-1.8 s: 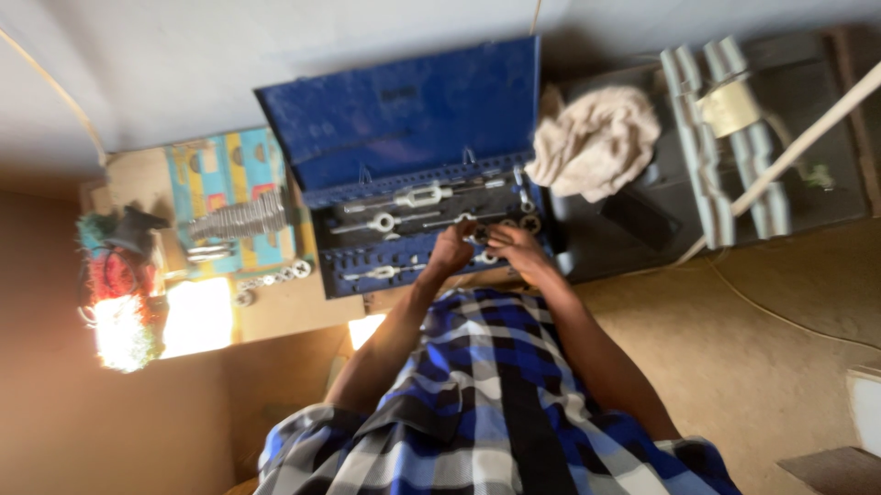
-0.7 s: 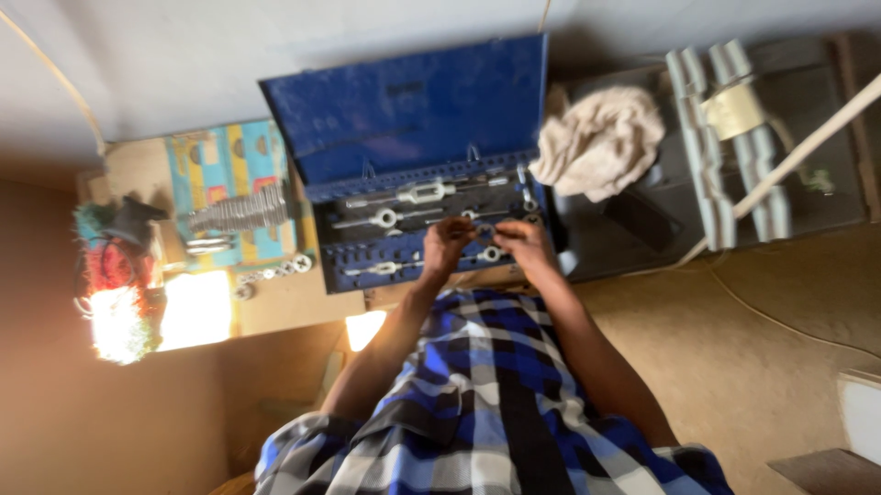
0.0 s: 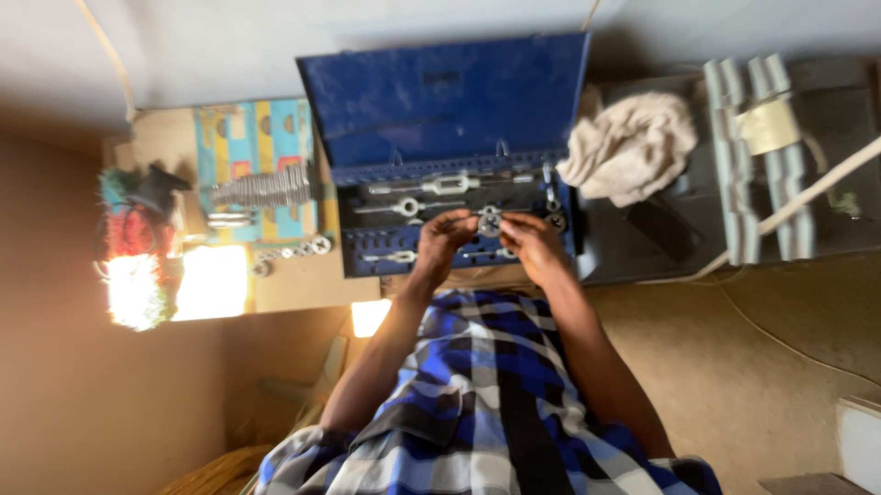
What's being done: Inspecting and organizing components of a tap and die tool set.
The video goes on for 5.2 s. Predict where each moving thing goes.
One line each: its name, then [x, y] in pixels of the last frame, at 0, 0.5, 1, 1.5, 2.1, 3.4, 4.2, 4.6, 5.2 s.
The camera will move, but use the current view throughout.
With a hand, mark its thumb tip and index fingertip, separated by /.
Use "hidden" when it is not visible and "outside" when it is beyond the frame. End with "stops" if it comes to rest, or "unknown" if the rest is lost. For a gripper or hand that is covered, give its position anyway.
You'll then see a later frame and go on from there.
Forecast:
round metal threading die: [489, 221] [472, 220] [450, 217] [434, 215] [431, 212] [402, 207] [287, 228] [247, 240] [251, 256]
left hand: [476, 225]/[468, 212] [455, 223]/[450, 199] [433, 221]/[432, 196] [418, 219]/[419, 196] [416, 218]/[416, 195] [390, 212]/[388, 195] [283, 240]/[276, 226] [254, 245]/[251, 240] [264, 263]/[262, 260]
right hand: [502, 225]/[505, 215] [492, 215]/[490, 204] [477, 215]/[471, 199] [461, 212]/[453, 194] [459, 207]/[449, 191] [432, 200]/[423, 187] [322, 212]/[312, 207] [269, 223]/[261, 218] [266, 243]/[266, 241]

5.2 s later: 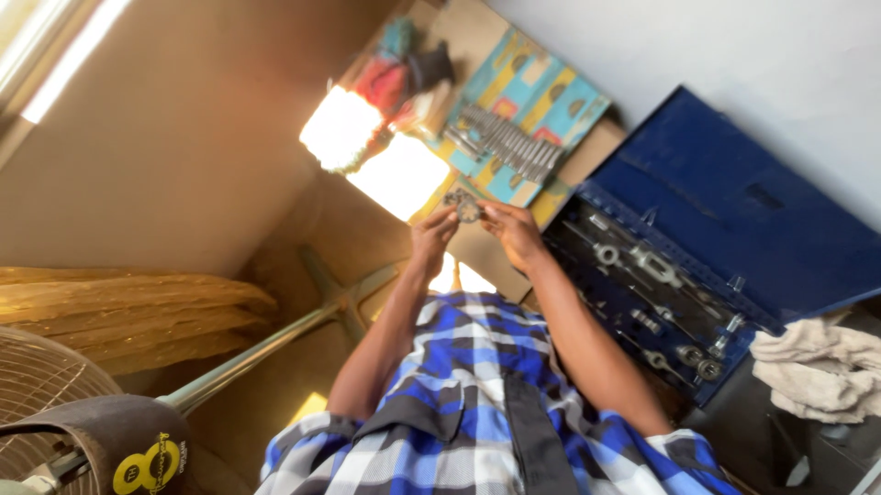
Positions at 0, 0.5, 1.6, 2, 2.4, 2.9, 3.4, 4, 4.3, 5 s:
round metal threading die: [468, 209] [467, 216] [474, 221] [474, 221] [479, 233] stops
left hand: [458, 214]/[453, 206] [465, 229]/[462, 217] [472, 230]/[466, 222] [469, 232]/[465, 222] [458, 222]/[462, 210] [465, 180]/[472, 170] [549, 216]/[557, 208] [669, 298]/[672, 291] [703, 332]/[701, 323] [711, 355]/[702, 348]
right hand: [487, 208]/[482, 202] [479, 223]/[483, 212] [477, 233]/[480, 218] [478, 234]/[481, 216] [486, 216]/[488, 202] [532, 204]/[516, 190] [606, 245]/[591, 225] [716, 324]/[705, 299] [743, 360]/[734, 334] [742, 391]/[734, 370]

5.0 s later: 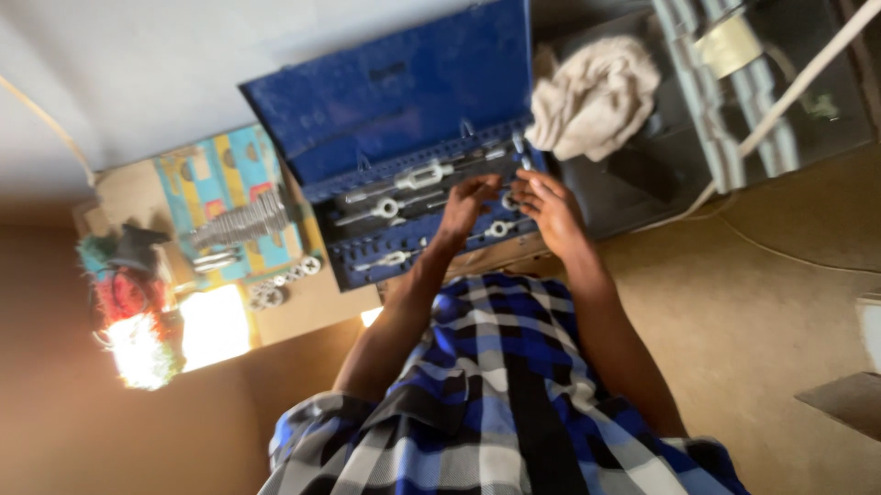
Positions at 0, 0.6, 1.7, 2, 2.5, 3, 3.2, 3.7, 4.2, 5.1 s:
round metal threading die: [511, 201] [511, 201] [509, 208] [510, 208] [512, 207] [510, 201] [509, 199] [503, 183] [455, 177] [340, 216]
left hand: [493, 183]/[495, 180] [503, 187]/[497, 194] [501, 192]/[497, 201] [505, 214]/[497, 200] [506, 214]/[499, 198] [504, 209]/[493, 193] [503, 207]/[493, 191] [492, 192]/[481, 172] [447, 188]/[432, 162] [330, 222]/[320, 211]
right hand: [533, 181]/[522, 172] [530, 189]/[527, 189] [518, 189]/[515, 192] [526, 186]/[521, 189] [523, 212]/[519, 196] [520, 200]/[526, 189] [520, 198]/[524, 187] [517, 179]/[517, 167] [476, 166]/[471, 154] [356, 212]/[353, 197]

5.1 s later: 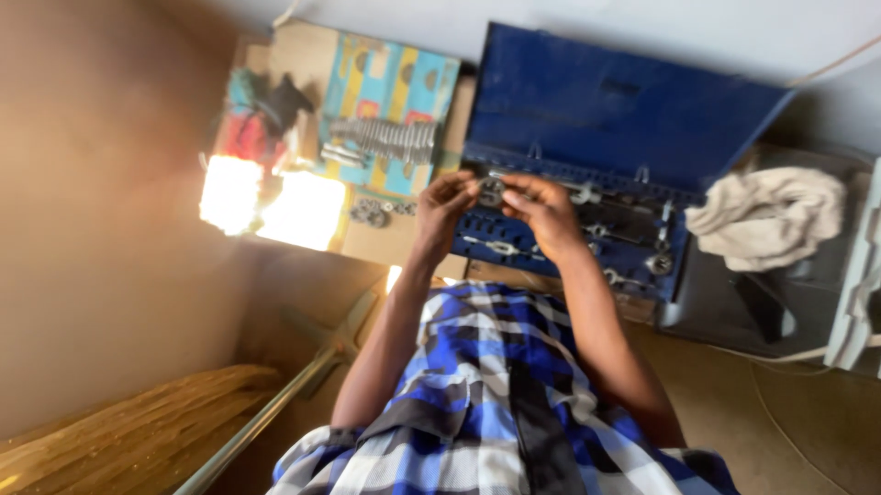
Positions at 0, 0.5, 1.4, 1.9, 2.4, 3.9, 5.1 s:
round metal threading die: [491, 191] [420, 189] [382, 200] [396, 213] [410, 222] [407, 224] [429, 254]
left hand: [478, 191]/[470, 175] [414, 190]/[408, 185] [376, 202]/[374, 199] [390, 222]/[389, 212] [405, 234]/[408, 221] [403, 230]/[402, 227] [507, 186]/[515, 181]
right hand: [507, 196]/[507, 180] [439, 192]/[439, 174] [401, 205]/[402, 187] [410, 221]/[410, 199] [416, 238]/[423, 214] [415, 236]/[420, 212] [552, 213]/[551, 195]

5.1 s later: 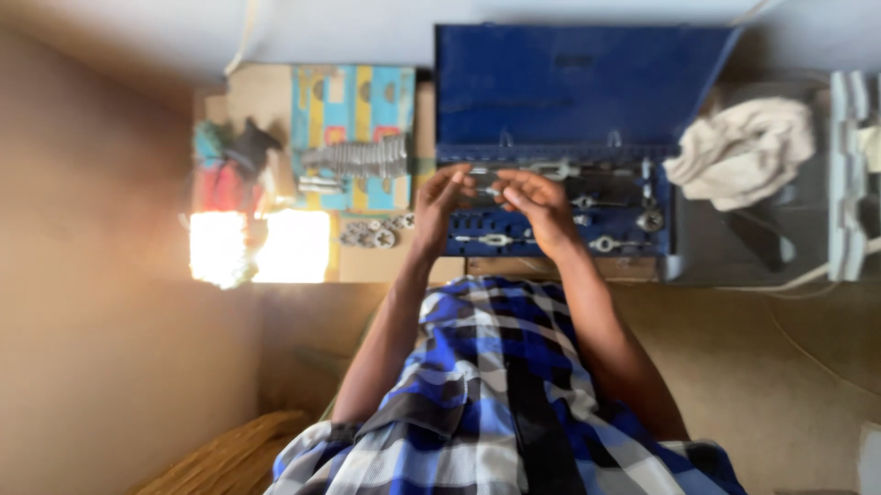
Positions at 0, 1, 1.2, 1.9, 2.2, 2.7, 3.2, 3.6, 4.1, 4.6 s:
round metal threading die: [651, 220] [651, 220] [651, 220] [651, 220] [651, 220] [626, 227] [630, 231] [620, 231] [632, 233] [663, 230]
left hand: [458, 175]/[465, 168] [582, 195]/[582, 194] [596, 201]/[593, 199] [604, 221]/[590, 217] [583, 215]/[563, 219] [600, 224]/[578, 222] [603, 225]/[587, 225] [581, 233]/[571, 219] [580, 245]/[588, 223] [615, 233]/[608, 219]
right hand: [505, 191]/[502, 174] [616, 215]/[613, 198] [630, 218]/[627, 202] [628, 224]/[622, 216] [604, 238]/[604, 225] [601, 233]/[596, 225] [596, 233]/[591, 224] [602, 237]/[597, 224] [611, 244]/[611, 228] [641, 231]/[638, 219]

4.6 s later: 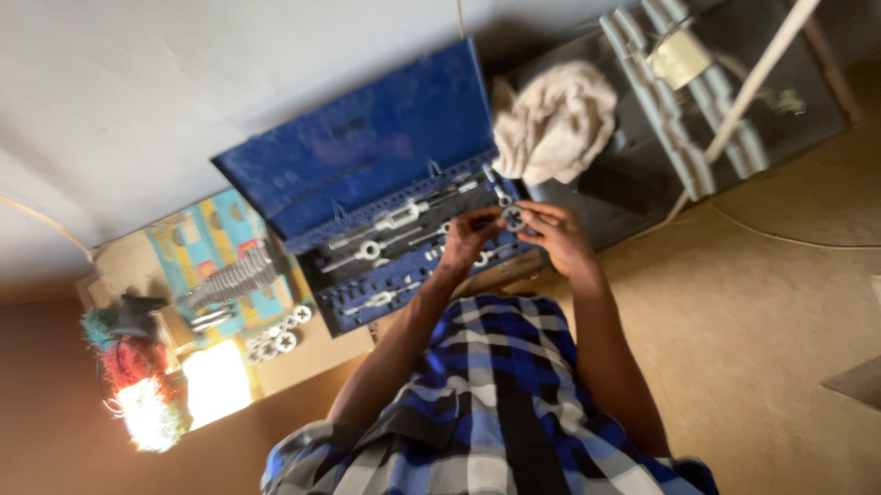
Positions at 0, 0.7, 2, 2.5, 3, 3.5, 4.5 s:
round metal threading die: [512, 217] [497, 216] [348, 245] [277, 268] [207, 311] [193, 334] [314, 307]
left hand: [503, 225]/[497, 213] [490, 225]/[483, 213] [344, 247]/[342, 240] [281, 271]/[277, 261] [229, 310]/[222, 299] [218, 331]/[214, 322] [324, 317]/[319, 305]
right hand: [522, 214]/[522, 202] [509, 210]/[508, 201] [374, 232]/[367, 221] [306, 260]/[295, 242] [225, 303]/[215, 284] [209, 324]/[203, 307] [332, 299]/[324, 288]

